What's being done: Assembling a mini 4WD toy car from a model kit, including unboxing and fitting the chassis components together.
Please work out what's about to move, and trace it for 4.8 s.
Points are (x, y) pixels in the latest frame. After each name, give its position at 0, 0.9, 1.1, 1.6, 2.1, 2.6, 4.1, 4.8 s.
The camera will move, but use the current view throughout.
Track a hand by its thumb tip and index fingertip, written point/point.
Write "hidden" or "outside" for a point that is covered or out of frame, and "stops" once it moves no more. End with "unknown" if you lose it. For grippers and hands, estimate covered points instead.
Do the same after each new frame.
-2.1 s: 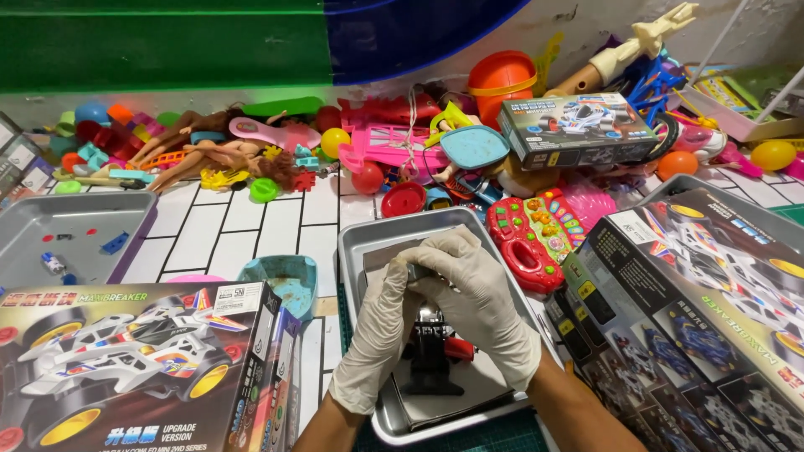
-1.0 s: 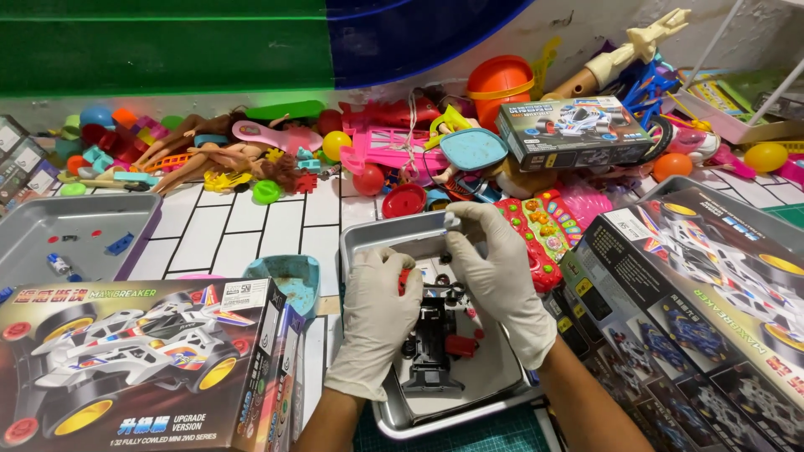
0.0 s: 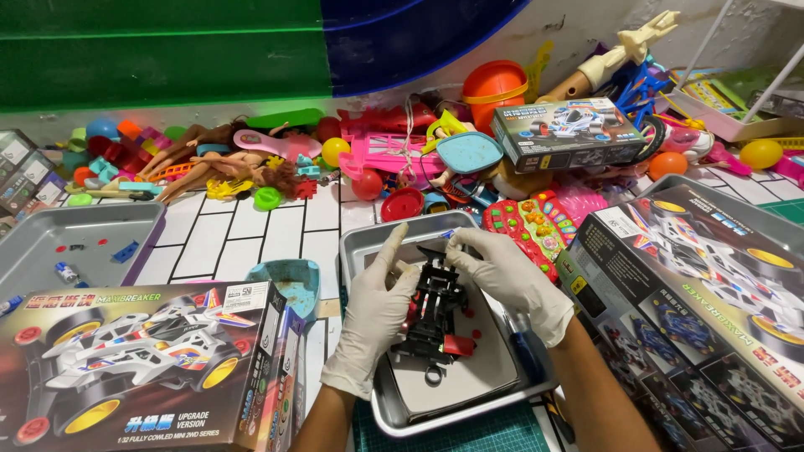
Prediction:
black toy car chassis: (433, 305) (417, 295) stops
left hand: (414, 271)/(403, 231) (412, 265)/(402, 240) (410, 265)/(403, 240) (414, 264)/(404, 240) (413, 268)/(408, 241) (410, 275)/(408, 249) (405, 250)/(398, 240) (407, 255)/(404, 245)
right hand: (441, 256)/(444, 254) (440, 248)/(425, 232) (431, 261)/(420, 248) (428, 259)/(416, 249) (429, 257)/(406, 234) (422, 265)/(410, 246) (413, 259)/(415, 242) (419, 268)/(423, 252)

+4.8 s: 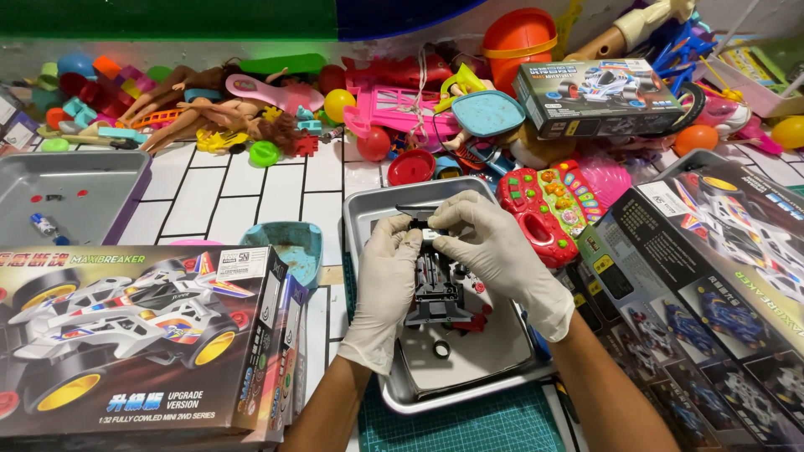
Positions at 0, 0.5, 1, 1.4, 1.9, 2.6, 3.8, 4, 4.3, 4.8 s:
black toy car chassis: (432, 274) (432, 270) (433, 261) (434, 262) (436, 261) (432, 262) (397, 235) (384, 233) stops
small silver motor: (430, 235) (429, 233) (429, 227) (434, 233) (437, 234) (433, 233) (395, 216) (382, 210) stops
left hand: (416, 226)/(413, 215) (412, 226)/(406, 213) (416, 226)/(411, 209) (432, 228)/(419, 207) (435, 228)/(418, 207) (431, 226)/(417, 203) (391, 223)/(372, 193) (379, 223)/(353, 199) stops
right hand: (430, 241)/(436, 224) (440, 234)/(437, 223) (446, 221)/(465, 176) (439, 233)/(445, 187) (443, 233)/(447, 197) (430, 249)/(436, 211) (457, 251)/(455, 243) (456, 259)/(458, 253) (462, 262)/(467, 255) (461, 249)/(458, 247)

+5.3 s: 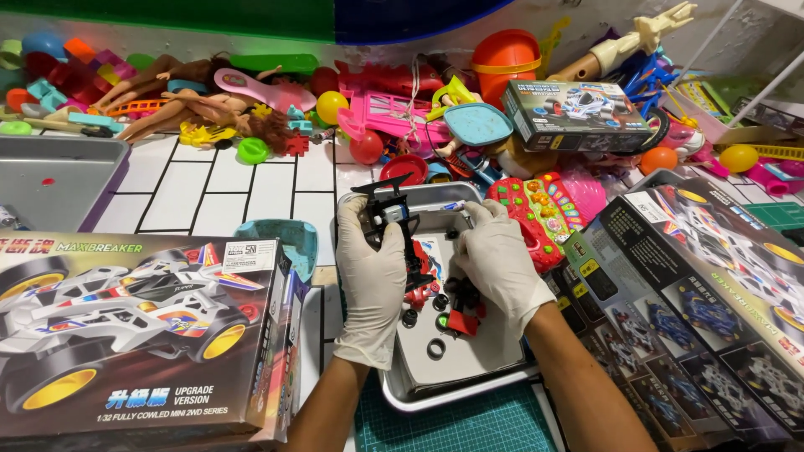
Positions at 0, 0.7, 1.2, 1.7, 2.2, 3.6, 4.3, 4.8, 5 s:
black toy car chassis: (397, 234) (405, 239) (415, 268) (398, 245) (395, 242) (454, 291) stops
small silver motor: (396, 212) (405, 215) (415, 231) (396, 221) (390, 219) (453, 260) hidden hidden hidden
small green gear: (442, 321) (442, 321) (442, 321) (442, 321) (442, 318) hidden (419, 236) (425, 233) (427, 232)
left hand: (391, 220)/(371, 194) (398, 221)/(380, 195) (408, 237)/(393, 215) (390, 227)/(374, 208) (384, 223)/(368, 203) (429, 225)/(428, 226) (428, 222)/(426, 229) (437, 232)/(439, 232) (434, 234)/(437, 233)
right hand: (461, 262)/(465, 256) (459, 266)/(462, 262) (474, 290)/(464, 291) (460, 319)/(467, 311) (445, 334)/(445, 316) (471, 237)/(445, 213) (447, 247)/(445, 240) (455, 243)/(452, 244) (454, 247)/(452, 243)

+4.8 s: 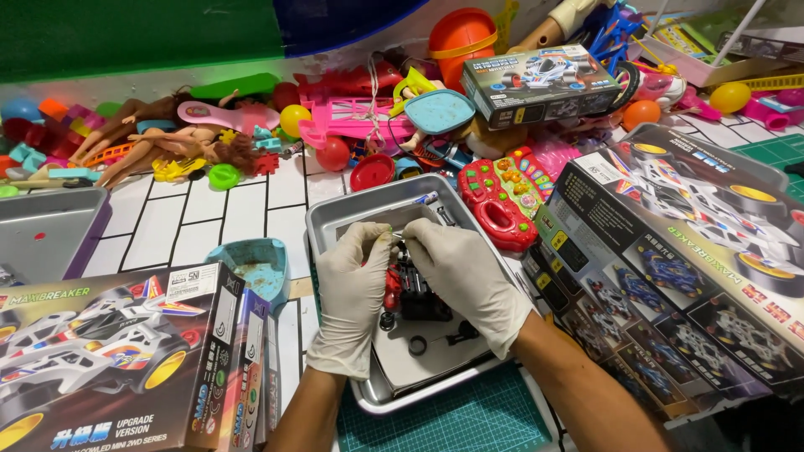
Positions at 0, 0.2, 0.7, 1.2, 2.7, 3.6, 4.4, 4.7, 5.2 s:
black toy car chassis: (418, 286) (418, 286) (418, 286) (418, 286) (415, 295) (413, 292) (411, 291) (399, 278) (403, 265)
small green gear: (386, 232) (387, 231) (390, 227) (397, 232) (393, 254) (391, 249) (393, 258) (393, 242) (392, 223)
thin metal axle: (398, 235) (398, 235) (399, 231) (400, 233) (409, 251) (404, 251) hidden hidden hidden
left hand: (388, 230)/(390, 230) (386, 232)/(387, 231) (387, 227)/(385, 212) (401, 234)/(401, 217) (401, 283)/(384, 272) (399, 278)/(380, 263) (400, 280)/(388, 261) (390, 263)/(396, 230) (396, 254)/(392, 209)
right hand: (411, 237)/(406, 239) (409, 242)/(405, 238) (410, 235)/(406, 226) (410, 235)/(404, 227) (424, 252)/(423, 244) (424, 257)/(421, 257) (435, 255)/(418, 258) (425, 246)/(411, 243) (429, 221)/(413, 222)

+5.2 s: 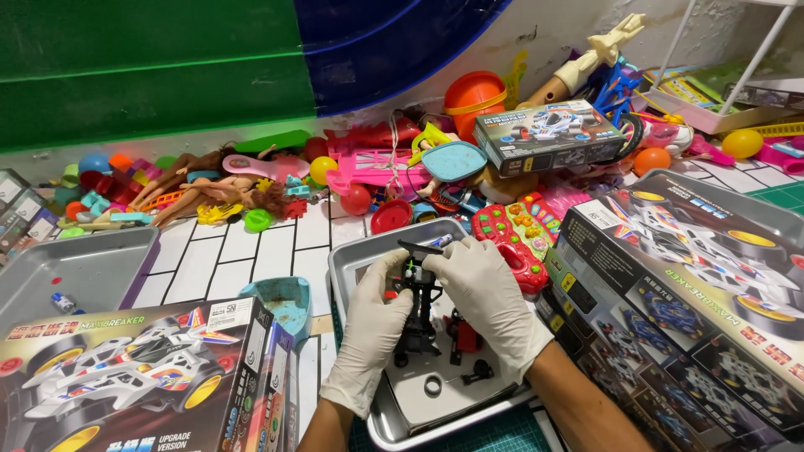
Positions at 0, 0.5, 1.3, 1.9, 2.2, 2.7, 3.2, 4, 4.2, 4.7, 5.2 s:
black toy car chassis: (418, 301) (409, 290) (423, 291) (424, 298) (427, 297) (378, 282) (366, 283) (410, 293) stops
small silver motor: hidden (408, 263) (425, 267) (422, 277) (425, 273) (369, 257) (356, 258) (406, 273) (410, 275) stops
small green gear: (410, 262) (393, 259) (409, 255) (406, 267) (406, 266) (347, 252) (334, 254) (388, 260) (393, 263) stops
thin metal axle: hidden (418, 254) (425, 253) (421, 263) (422, 260) (364, 246) (352, 247) (408, 260) stops
left hand: (412, 292)/(409, 250) (396, 280)/(386, 236) (405, 278)/(401, 248) (392, 269)/(396, 265) (393, 266)/(395, 259) (349, 256)/(339, 253) (338, 259)/(325, 256) (389, 265)/(378, 258) (390, 266)/(382, 259) stops
right hand: (444, 261)/(429, 262) (439, 259)/(441, 248) (440, 260)/(439, 249) (433, 268)/(434, 252) (431, 262)/(436, 245) (428, 305)/(429, 297) (395, 360)/(401, 334) (434, 266)/(435, 239) (428, 272)/(427, 246) (428, 270)/(427, 245) (426, 270)/(433, 248)

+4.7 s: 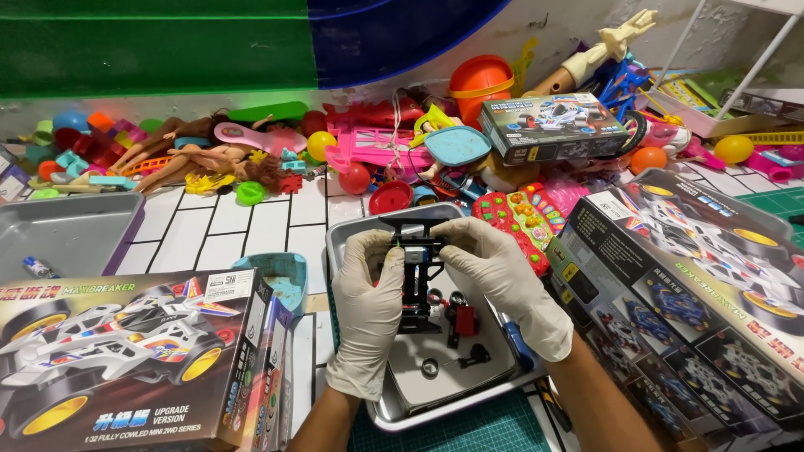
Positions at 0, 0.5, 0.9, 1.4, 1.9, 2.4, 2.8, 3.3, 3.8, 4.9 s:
black toy car chassis: (416, 276) (416, 274) (413, 274) (410, 270) (382, 262) (373, 239) (432, 248) (450, 276) (379, 224) (382, 225)
small silver motor: (416, 255) (417, 255) (413, 254) (409, 250) (375, 240) (352, 228) (417, 258) (441, 302) hidden hidden
small green gear: (400, 242) (400, 242) (397, 239) (391, 236) (351, 235) (389, 260) (419, 279) (454, 320) (399, 261) (398, 270)
thin metal axle: (417, 242) (418, 241) (414, 240) (410, 236) (369, 229) (340, 225) hidden hidden hidden hidden
left hand: (394, 245)/(387, 237) (399, 245)/(394, 237) (397, 241)/(380, 232) (392, 238)/(379, 231) (355, 242)/(337, 228) (345, 242)/(310, 215) (394, 243)/(382, 214) (454, 293)/(446, 251) (382, 242)/(364, 216) (387, 244)/(367, 215)
right hand: (433, 250)/(432, 225) (430, 250)/(438, 229) (424, 245)/(431, 227) (431, 237)/(431, 220) (442, 251)/(440, 248) (430, 249)/(428, 242) (456, 216)/(461, 205) (444, 235)/(450, 218) (426, 251)/(418, 235) (416, 262)/(409, 241)

